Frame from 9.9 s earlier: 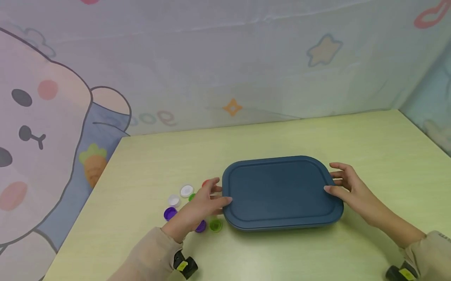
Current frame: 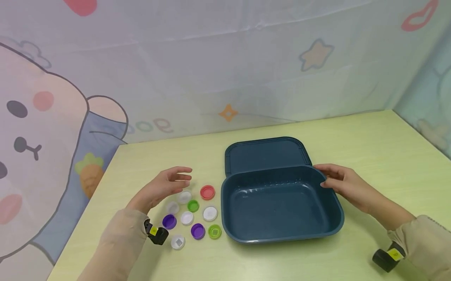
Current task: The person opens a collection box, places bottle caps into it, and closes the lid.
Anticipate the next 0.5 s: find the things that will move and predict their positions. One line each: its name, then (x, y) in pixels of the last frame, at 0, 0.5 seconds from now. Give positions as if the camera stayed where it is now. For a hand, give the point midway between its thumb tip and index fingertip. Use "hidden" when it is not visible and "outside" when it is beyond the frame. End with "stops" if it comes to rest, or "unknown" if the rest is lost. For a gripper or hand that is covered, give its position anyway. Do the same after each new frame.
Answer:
left hand: (191, 174) (181, 179)

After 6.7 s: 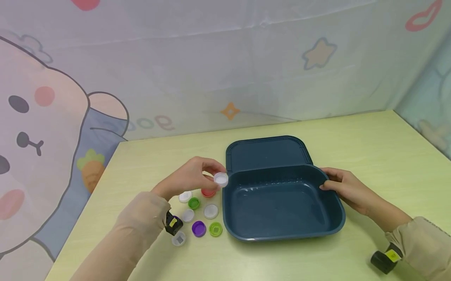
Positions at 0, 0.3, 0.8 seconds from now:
white bottle cap: (221, 180) (226, 179) (236, 185)
left hand: (222, 178) (228, 179) (237, 184)

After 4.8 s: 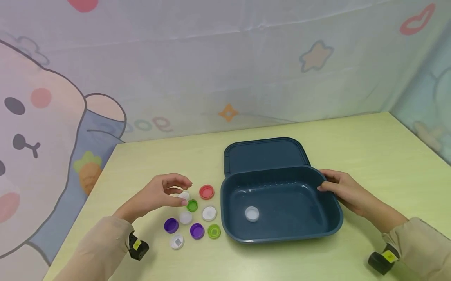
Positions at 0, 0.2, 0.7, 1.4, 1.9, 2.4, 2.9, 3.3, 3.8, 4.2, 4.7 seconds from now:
purple bottle cap: (171, 226) (171, 226) (171, 226) (171, 226) (171, 224) (171, 224) (170, 220) (171, 213) (175, 204) (184, 197) (202, 191)
left hand: (191, 191) (181, 196) (171, 207) (173, 217) (175, 219) (177, 220) (175, 216) (176, 209) (180, 201) (189, 195) (205, 190)

